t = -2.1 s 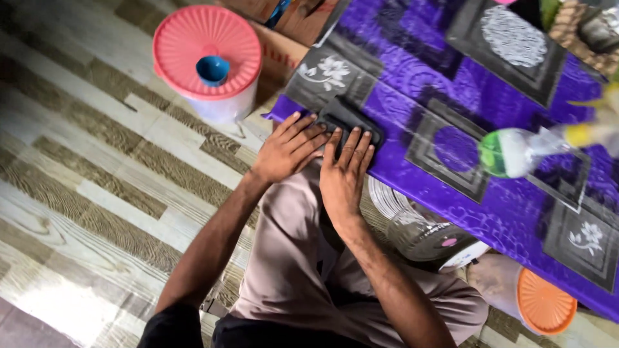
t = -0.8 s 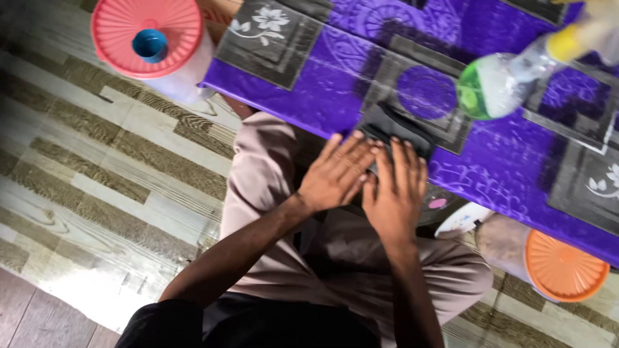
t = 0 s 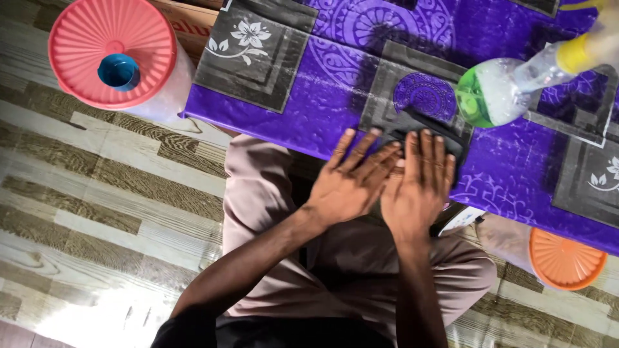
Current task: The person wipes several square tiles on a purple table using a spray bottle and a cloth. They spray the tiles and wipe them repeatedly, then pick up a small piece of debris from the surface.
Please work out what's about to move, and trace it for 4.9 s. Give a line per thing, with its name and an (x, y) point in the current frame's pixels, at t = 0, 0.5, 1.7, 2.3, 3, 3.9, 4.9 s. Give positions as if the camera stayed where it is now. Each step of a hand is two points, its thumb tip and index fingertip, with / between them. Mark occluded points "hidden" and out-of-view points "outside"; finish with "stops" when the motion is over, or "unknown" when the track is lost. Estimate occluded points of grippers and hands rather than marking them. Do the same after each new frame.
dark grey folded cloth: (426, 147) (275, 105) (450, 159) stops
left hand: (390, 181)/(397, 158) (255, 144)/(254, 117) (380, 142)/(383, 122) (380, 143)/(380, 123) (382, 145)/(383, 125) (381, 146)/(381, 127) (382, 129)/(393, 116)
right hand: (403, 160)/(412, 133) (257, 124)/(255, 92) (403, 150)/(402, 145) (396, 151)/(401, 145) (401, 148)/(402, 144) (407, 147)/(402, 144) (400, 154)/(404, 141)

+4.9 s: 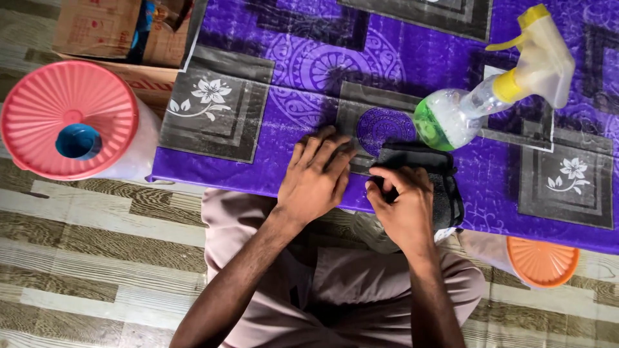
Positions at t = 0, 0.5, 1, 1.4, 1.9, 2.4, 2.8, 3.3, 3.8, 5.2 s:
right hand: (371, 184)/(372, 171) (367, 185)/(367, 174) (367, 185)/(367, 174) (368, 184)/(368, 175) (372, 171)/(374, 169) (367, 175)/(367, 171) (368, 174)/(369, 173) (367, 172)/(371, 170) (366, 176)/(371, 174) (366, 184)/(369, 171)

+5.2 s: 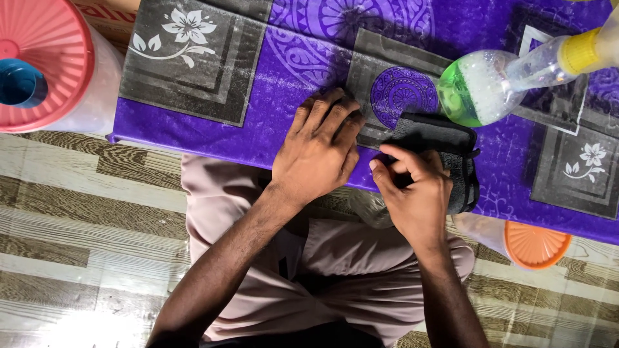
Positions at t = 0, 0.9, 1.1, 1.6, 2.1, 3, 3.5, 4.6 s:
right hand: (376, 163)/(382, 148) (377, 163)/(380, 155) (376, 163)/(382, 151) (376, 165)/(383, 150) (376, 166)/(384, 150) (383, 160)/(384, 151) (383, 150)/(384, 151) (376, 148)/(381, 146)

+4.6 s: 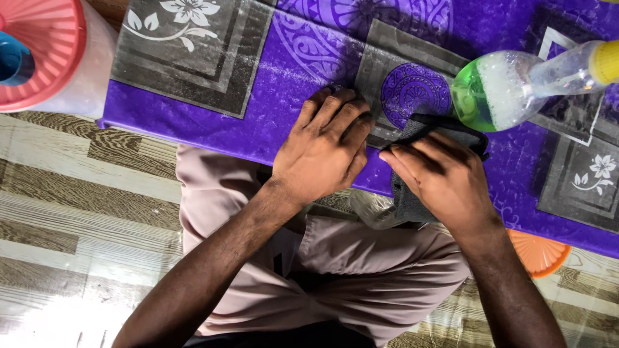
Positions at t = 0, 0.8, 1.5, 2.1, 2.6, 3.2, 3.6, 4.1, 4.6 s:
left hand: (364, 139)/(369, 124) (364, 139)/(369, 121) (364, 139)/(369, 122) (363, 139)/(369, 121) (361, 140)/(367, 122) (365, 142)/(369, 121) (381, 150)/(378, 137) (382, 137)/(377, 138) (370, 121)/(368, 122)
right hand: (387, 151)/(392, 149) (384, 150)/(391, 149) (385, 151)/(391, 154) (385, 152)/(386, 151) (382, 149)/(391, 151) (390, 110)/(393, 111) (410, 118)/(396, 108) (410, 126)/(395, 120) (415, 126)/(396, 121)

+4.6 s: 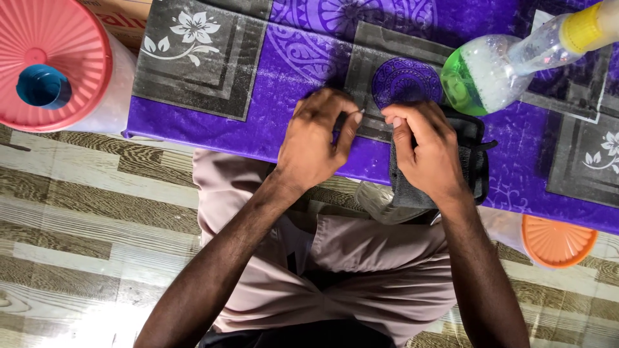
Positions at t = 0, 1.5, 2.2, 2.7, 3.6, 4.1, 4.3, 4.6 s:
small whitish piece of debris: (361, 111) (334, 87) (333, 85) (331, 84) (332, 89) (307, 77) stops
left hand: (356, 115)/(354, 116) (327, 92)/(330, 95) (323, 90)/(328, 94) (323, 90)/(328, 92) (325, 94)/(328, 97) (300, 86)/(303, 86) (304, 89)/(308, 83) (298, 95)/(306, 84)
right hand: (400, 116)/(381, 112) (400, 114)/(384, 113) (401, 114)/(383, 112) (400, 114)/(384, 112) (402, 114)/(385, 112) (401, 117)/(389, 111) (394, 119)/(387, 112) (388, 122)/(388, 112)

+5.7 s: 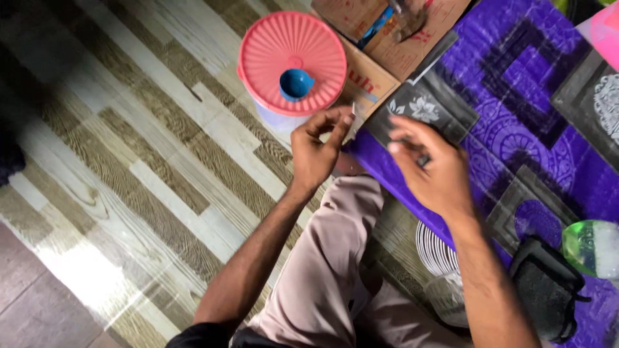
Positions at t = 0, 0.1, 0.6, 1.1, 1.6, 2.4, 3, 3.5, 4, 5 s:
small whitish piece of debris: (353, 109) (359, 109) (356, 117) (350, 125) (349, 130) (354, 137) (338, 104) (284, 76) (294, 101) hidden
left hand: (351, 119)/(349, 116) (356, 120)/(356, 115) (356, 124)/(352, 114) (349, 127)/(344, 115) (355, 137)/(350, 120) (354, 139)/(354, 140) (309, 127)/(306, 125) (290, 102)/(274, 80) (299, 99)/(291, 93) (357, 125)/(341, 140)
right hand: (394, 147)/(391, 122) (377, 136)/(374, 102) (359, 117)/(356, 102) (358, 119)/(355, 111) (359, 130)/(354, 122) (357, 155)/(359, 134) (345, 105)/(341, 97) (291, 74)/(287, 67) (301, 97)/(293, 93) (404, 136)/(403, 135)

